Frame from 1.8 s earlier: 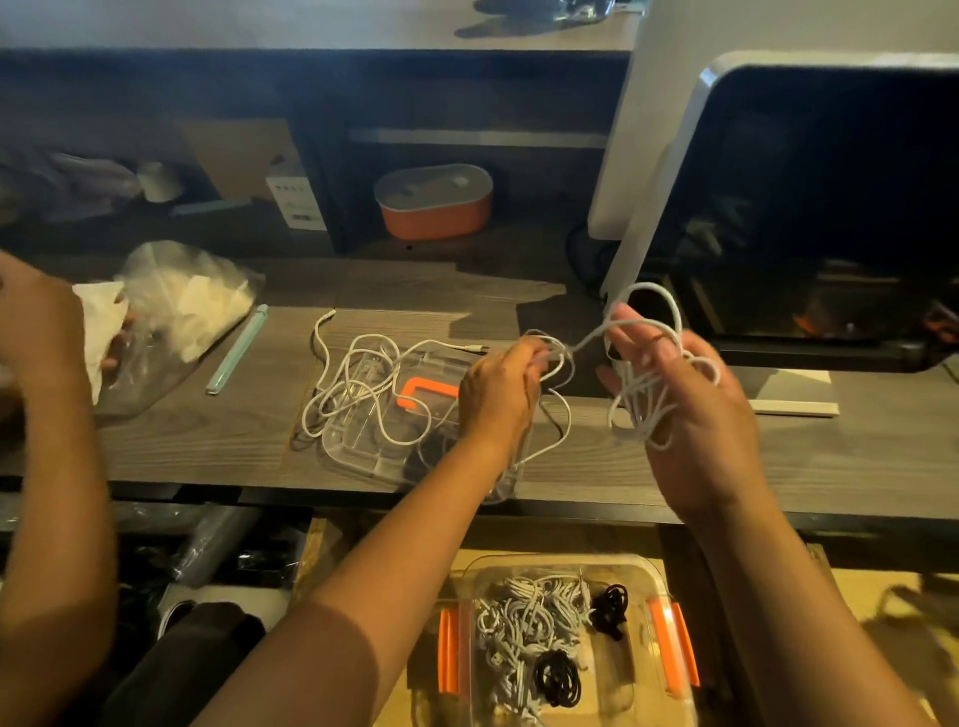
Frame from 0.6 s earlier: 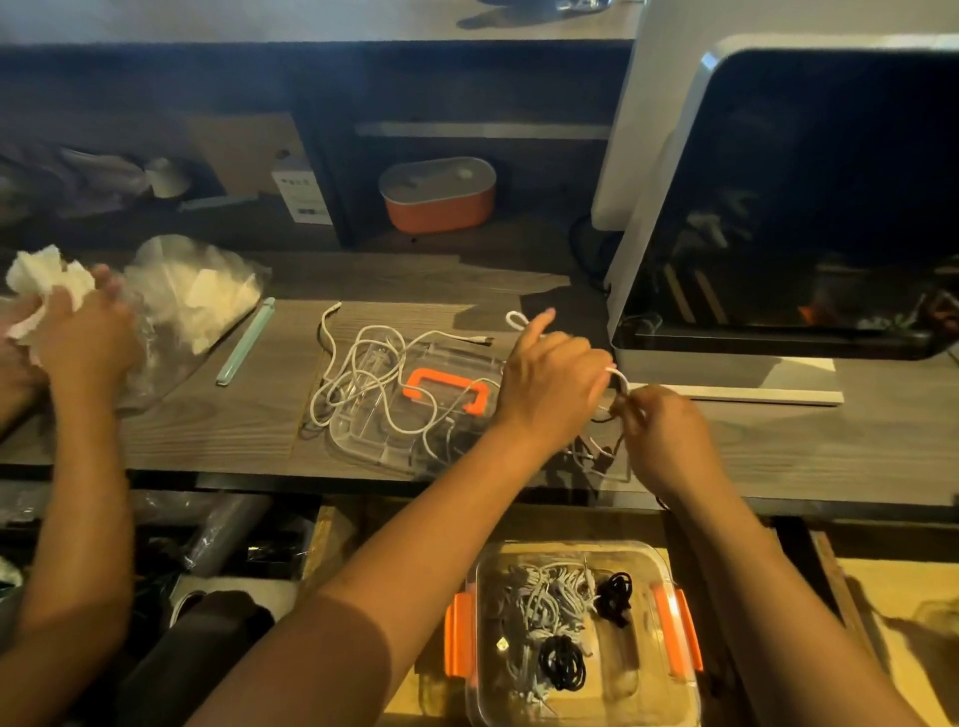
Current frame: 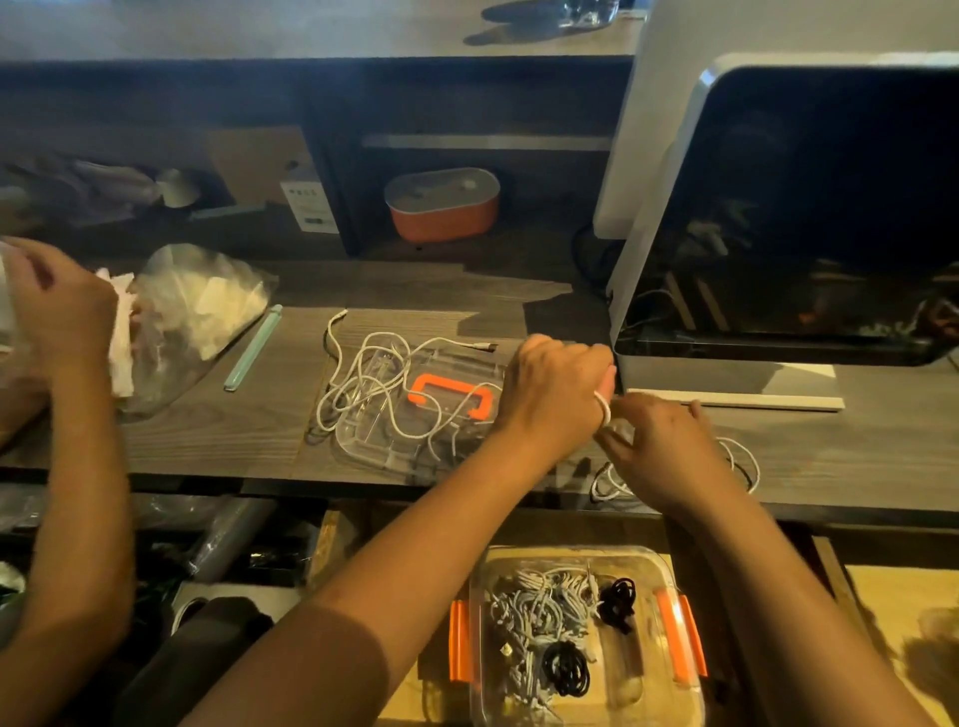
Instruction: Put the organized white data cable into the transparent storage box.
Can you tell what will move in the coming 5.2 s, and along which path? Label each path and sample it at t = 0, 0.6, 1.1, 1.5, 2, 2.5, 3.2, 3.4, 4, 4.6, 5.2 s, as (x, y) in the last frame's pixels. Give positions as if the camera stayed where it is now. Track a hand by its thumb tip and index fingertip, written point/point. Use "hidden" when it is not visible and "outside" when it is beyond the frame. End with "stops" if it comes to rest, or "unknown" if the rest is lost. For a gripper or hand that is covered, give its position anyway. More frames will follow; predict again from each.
white data cable: (611, 450) (678, 441) (662, 444) (616, 459) (650, 463) (651, 460) (614, 472) (661, 472) (598, 479) (636, 471) (635, 491)
left hand: (602, 368)/(597, 381) (552, 343)/(559, 346) (523, 372)/(523, 382) (564, 396)/(576, 377) (558, 344)/(570, 396) (558, 416)/(578, 422) (575, 432)/(598, 395) (566, 382)/(600, 374) (585, 461)/(571, 449) (565, 384)/(591, 369) (554, 472)/(537, 417)
right hand: (587, 425)/(591, 408) (728, 413)/(733, 400) (711, 381)/(696, 379) (602, 448)/(639, 363) (526, 477)/(526, 505) (558, 498)/(555, 512) (621, 423)/(608, 427) (532, 494)/(527, 508) (616, 437)/(597, 435) (522, 485)/(513, 504) (631, 425)/(623, 431)

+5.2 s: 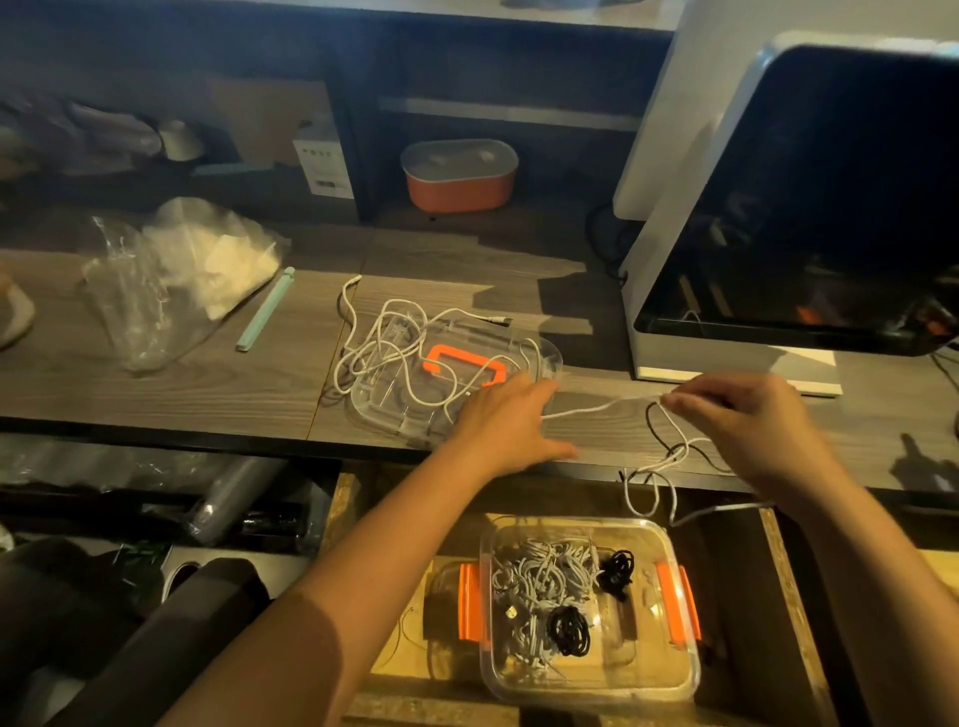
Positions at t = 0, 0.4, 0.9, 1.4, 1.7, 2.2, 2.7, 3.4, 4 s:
white data cable: (656, 457) (656, 457) (666, 443) (654, 467) (642, 473) (666, 461) (648, 470) (555, 447) (616, 401)
left hand: (575, 438)/(558, 387) (594, 417)/(617, 387) (547, 348)/(562, 325) (557, 443)/(551, 417) (587, 418)/(614, 394) (596, 345)/(623, 329) (590, 448)/(560, 404) (578, 310)/(600, 293) (577, 445)/(589, 421)
right hand: (660, 393)/(653, 398) (660, 389)/(648, 394) (550, 480)/(545, 491) (658, 430)/(648, 434) (637, 419)/(639, 451) (545, 472)/(549, 478) (696, 366)/(677, 377) (548, 453)/(546, 487) (649, 367)/(647, 382)

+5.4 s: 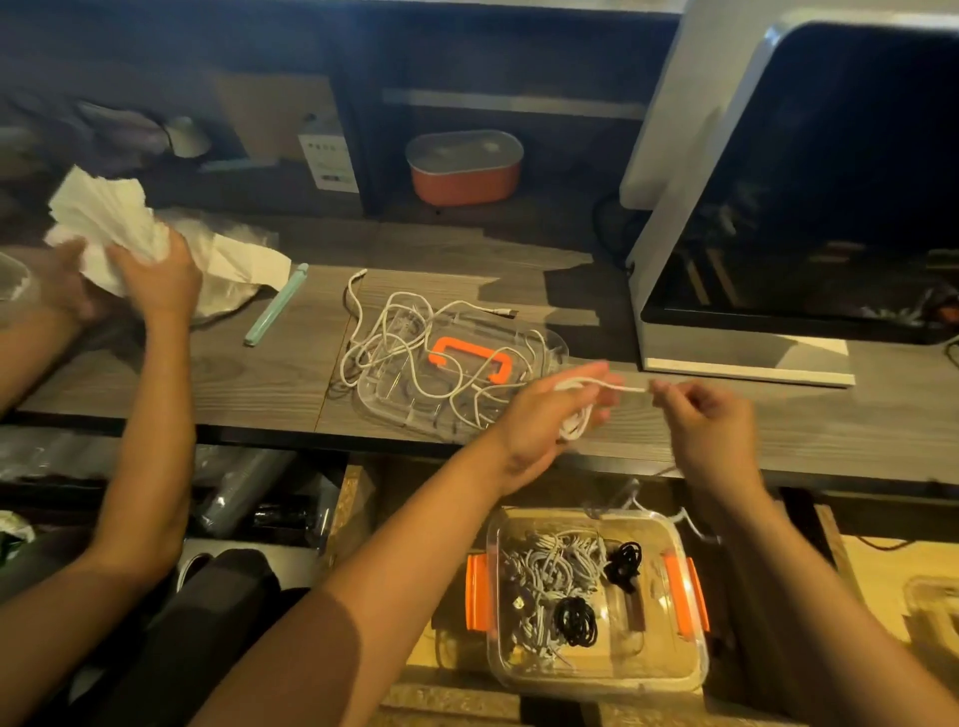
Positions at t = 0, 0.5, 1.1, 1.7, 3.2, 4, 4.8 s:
white data cable: (581, 405) (591, 415) (604, 429) (644, 434) (563, 411) (564, 413) (563, 396)
left hand: (594, 392)/(610, 371) (602, 352)/(595, 382) (608, 363)/(618, 401) (613, 368)/(629, 432) (551, 351)/(545, 402) (540, 356)/(534, 398) (515, 346)/(545, 386)
right hand: (653, 375)/(642, 396) (565, 451)/(553, 453) (592, 430)/(593, 431) (629, 420)/(618, 448) (574, 425)/(562, 435) (540, 473)/(534, 476) (538, 467)/(524, 457)

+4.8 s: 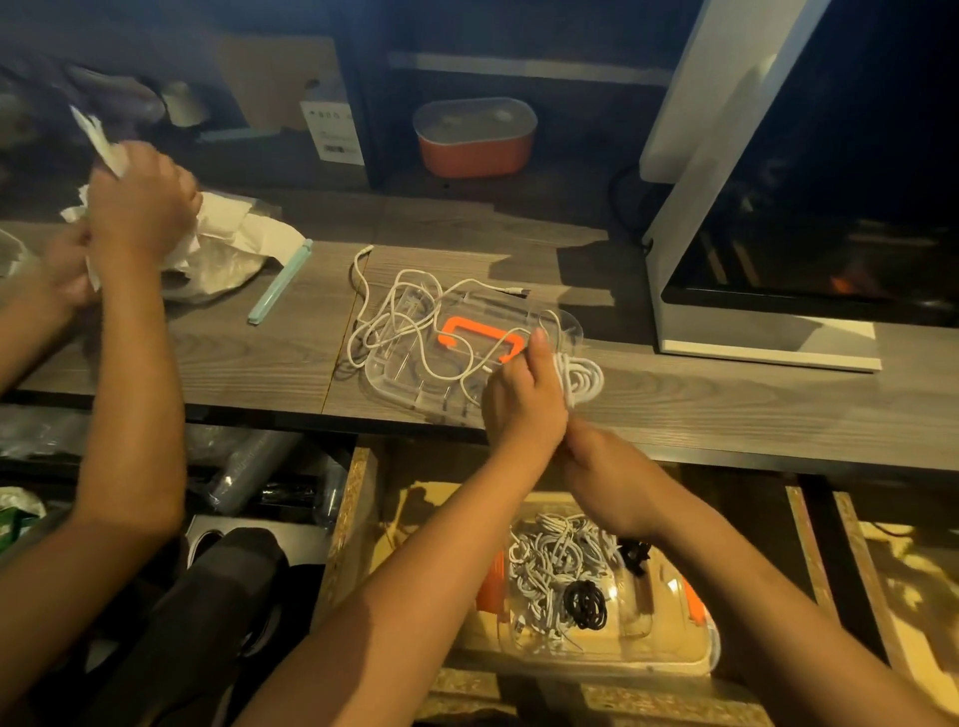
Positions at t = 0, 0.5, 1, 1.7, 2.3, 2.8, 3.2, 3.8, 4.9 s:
white data cable: (580, 379) (597, 452) (540, 380) (550, 397) (548, 413) (547, 428) (556, 427) (562, 425) (619, 455)
left hand: (531, 326)/(561, 368) (599, 386)/(578, 446) (491, 343)/(530, 364) (503, 370)/(545, 404) (494, 383)/(524, 407) (497, 394)/(531, 432) (510, 387)/(537, 428) (515, 384)/(533, 422) (590, 394)/(598, 444)
right hand: (553, 452)/(537, 442) (599, 389)/(588, 389) (527, 459)/(524, 460) (584, 422)/(544, 412) (559, 449)/(551, 448) (570, 447)/(566, 445) (573, 450)/(570, 451) (559, 458)/(562, 450) (609, 404)/(631, 397)

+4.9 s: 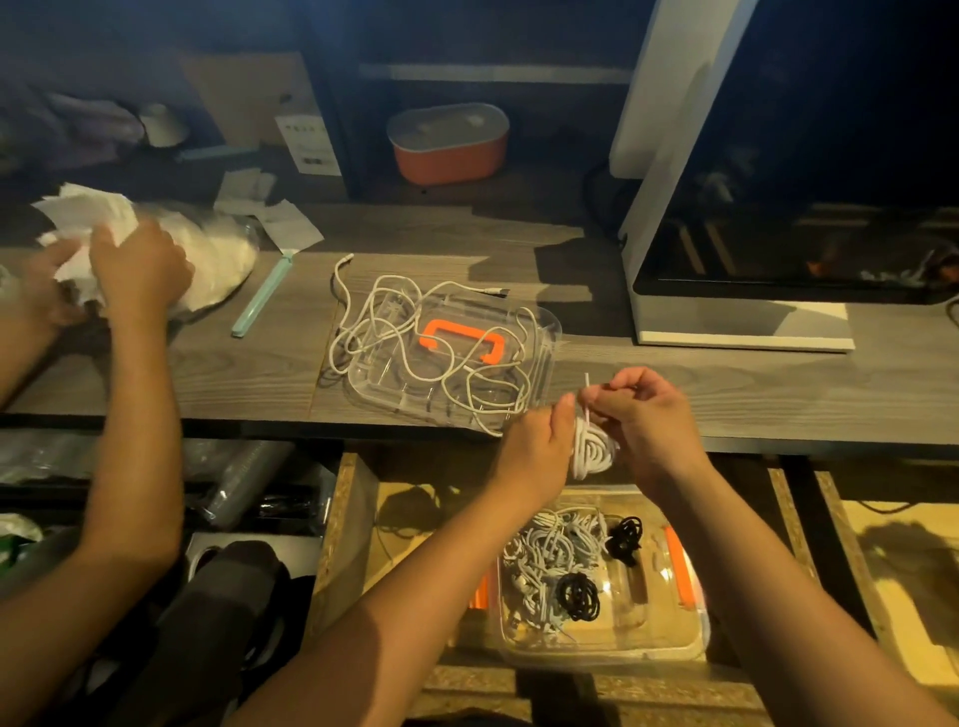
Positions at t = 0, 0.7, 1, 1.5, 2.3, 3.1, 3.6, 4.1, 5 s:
white data cable: (590, 444) (567, 533) (515, 553) stops
white data cable: (498, 382) (498, 382) (498, 382) (510, 406) (583, 396) (567, 397) (581, 412) (582, 404) (516, 466)
left hand: (565, 387)/(576, 436) (544, 496)/(537, 504) (543, 501)/(546, 510) (507, 425)/(505, 421) (570, 398)/(571, 355) (545, 401)/(560, 409) (572, 320)/(578, 360) (561, 355)/(545, 375) (594, 312)/(591, 346)
right hand: (583, 396)/(603, 388) (588, 521)/(570, 527) (587, 507)/(571, 498) (527, 427)/(526, 411) (611, 382)/(589, 376) (596, 383)/(601, 408) (529, 440)/(529, 432) (581, 379)/(567, 380) (527, 434)/(516, 444)

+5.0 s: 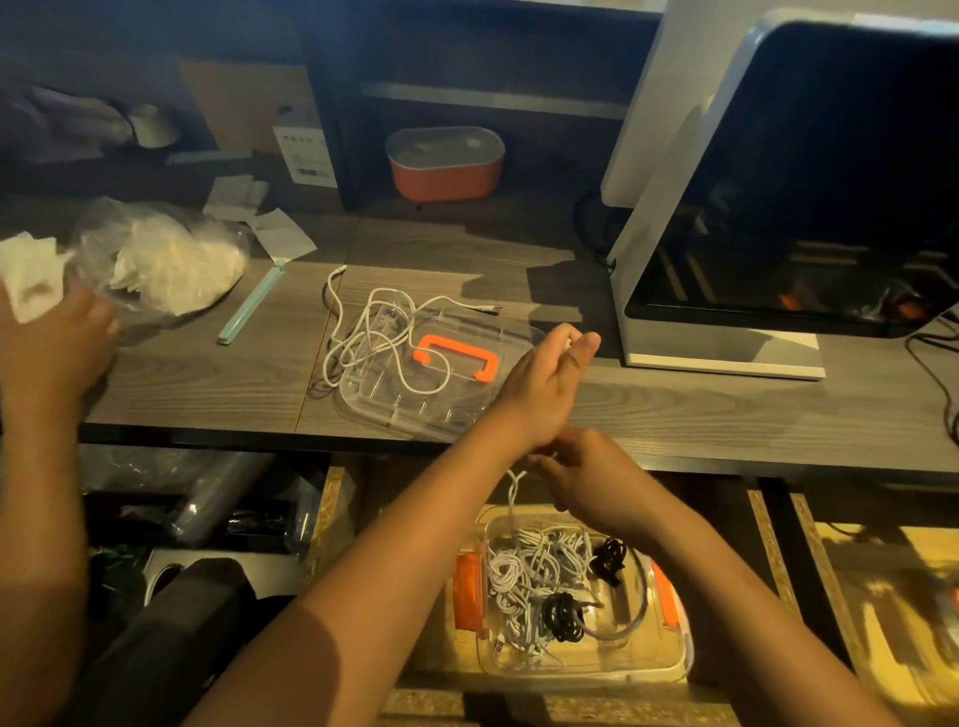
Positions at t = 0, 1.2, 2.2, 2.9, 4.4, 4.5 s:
white data cable: (520, 483) (539, 360) (603, 400) (572, 444) (662, 548) (666, 548)
left hand: (593, 333)/(590, 366) (550, 340)/(566, 342) (584, 410)/(606, 382) (602, 370)/(572, 362) (588, 412)/(561, 365) (600, 433)/(571, 373)
right hand: (524, 451)/(512, 460) (537, 440)/(526, 448) (615, 393)/(609, 400) (568, 447)/(578, 463) (573, 450)/(567, 464) (580, 450)/(572, 462)

